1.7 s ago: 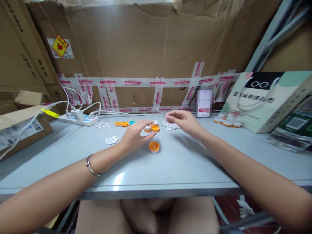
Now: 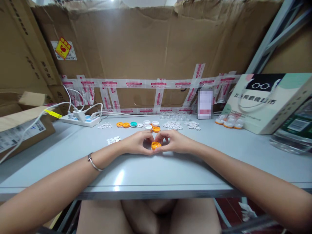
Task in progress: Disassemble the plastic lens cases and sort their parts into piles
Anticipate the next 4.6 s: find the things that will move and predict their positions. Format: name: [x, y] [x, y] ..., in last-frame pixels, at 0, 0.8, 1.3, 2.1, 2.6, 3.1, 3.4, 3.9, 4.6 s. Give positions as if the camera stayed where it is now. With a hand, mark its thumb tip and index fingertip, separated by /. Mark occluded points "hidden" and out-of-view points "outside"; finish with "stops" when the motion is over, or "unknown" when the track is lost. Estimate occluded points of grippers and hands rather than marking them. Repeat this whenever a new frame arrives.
orange round lens case cap: [156, 146] [155, 127] stops
left hand: [155, 153]/[153, 147] [154, 153]/[153, 147] [155, 150]/[153, 145] [150, 146]/[149, 147] [115, 135]/[114, 136] [152, 142]/[154, 143] [156, 149]/[157, 150] [157, 151]/[153, 149] [132, 135]/[131, 139]
right hand: [154, 153]/[155, 145] [154, 130]/[156, 123] [158, 156]/[154, 144] [152, 155]/[155, 147] stops

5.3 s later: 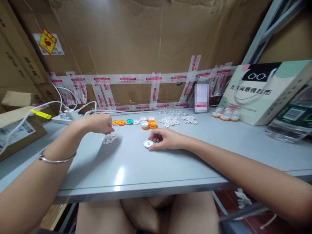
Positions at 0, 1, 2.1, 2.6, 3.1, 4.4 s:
white round gear housing: [148, 144] [149, 144] [148, 144] [148, 143] [148, 132] [121, 120]
left hand: [111, 131]/[105, 135] [148, 141]/[147, 142] [145, 138]/[144, 141] [94, 129]/[93, 131] [115, 120]/[114, 122] [121, 119]/[123, 121]
right hand: [149, 151]/[150, 143] [149, 149]/[150, 144] [149, 149]/[150, 144] [149, 149]/[149, 143] [149, 139]/[149, 133] [152, 126]/[151, 125]

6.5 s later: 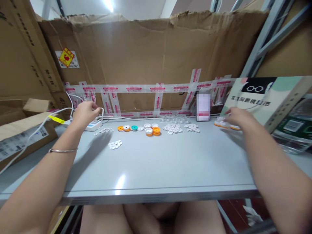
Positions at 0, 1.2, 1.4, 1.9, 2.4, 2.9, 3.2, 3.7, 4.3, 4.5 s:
clear plastic lens case cover: hidden [155, 151] [154, 154] [153, 151] [152, 151] [152, 151] [152, 149] [167, 114] [167, 120] hidden
left hand: [102, 109]/[99, 111] [154, 161]/[150, 159] [151, 163]/[151, 164] [152, 162]/[151, 159] [152, 160]/[144, 146] stops

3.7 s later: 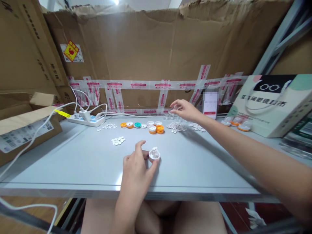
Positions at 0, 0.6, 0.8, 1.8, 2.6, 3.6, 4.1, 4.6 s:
white lens basket holder: [155, 151] [155, 152] [154, 151] [153, 152] [153, 147] [154, 154] [154, 153] [147, 150]
left hand: [155, 158]/[147, 143] [154, 158]/[147, 143] [153, 158]/[148, 143] [153, 160]/[153, 158] [153, 154]/[151, 140] [153, 157]/[156, 150] [153, 157]/[155, 151] [147, 155]/[147, 148]
right hand: [171, 111]/[171, 107] [169, 119]/[170, 115] [164, 115]/[166, 114] [155, 152]/[150, 153] [154, 146]/[150, 151] [154, 153]/[151, 159] [151, 152]/[153, 153] [163, 132]/[163, 135]

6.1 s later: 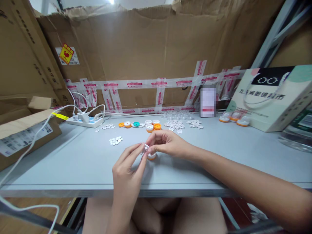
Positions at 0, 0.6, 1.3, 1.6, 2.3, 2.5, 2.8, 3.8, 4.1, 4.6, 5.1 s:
white round lens case insert: [152, 155] [152, 155] [152, 155] [152, 155] [152, 155] [152, 155] [151, 154] [150, 152] [149, 152] [154, 135] [143, 133]
white lens basket holder: [146, 148] [150, 152] [150, 152] [150, 154] [147, 150] [147, 151] [151, 153] [172, 131] hidden hidden hidden
left hand: [146, 153]/[148, 146] [148, 155]/[153, 148] [149, 157]/[154, 150] [150, 159]/[153, 152] [147, 156]/[147, 150] [148, 156]/[148, 149] [150, 158]/[154, 150] [152, 160]/[144, 141] [150, 157]/[145, 142] [149, 158]/[146, 145] [147, 160]/[148, 150]
right hand: [146, 153]/[148, 148] [148, 153]/[149, 151] [148, 153]/[151, 152] [147, 155]/[151, 153] [176, 127]/[177, 127] [169, 126]/[171, 128] [147, 154]/[148, 154] [169, 136]/[171, 133] [147, 159]/[149, 155] [153, 141]/[152, 136] [143, 137]/[142, 133]

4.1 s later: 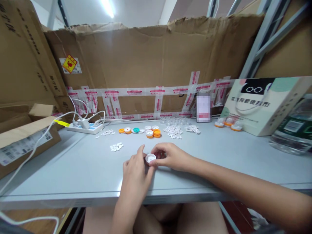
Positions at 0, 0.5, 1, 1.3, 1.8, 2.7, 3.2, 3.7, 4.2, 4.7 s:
white round lens case insert: [151, 158] [155, 141] [145, 139] [131, 137] [157, 123] [155, 145] [149, 141] stops
left hand: [151, 163]/[146, 148] [151, 164]/[148, 151] [149, 166]/[150, 156] [149, 166]/[150, 156] [149, 166]/[149, 156] [150, 166]/[150, 154] stops
right hand: [150, 164]/[151, 160] [155, 147]/[153, 142] [144, 143]/[143, 139] [130, 141]/[130, 138] [156, 124]/[156, 121] [157, 136]/[158, 135] [154, 142]/[157, 142] [153, 165]/[152, 161] [151, 164]/[151, 164] [152, 161]/[154, 165]

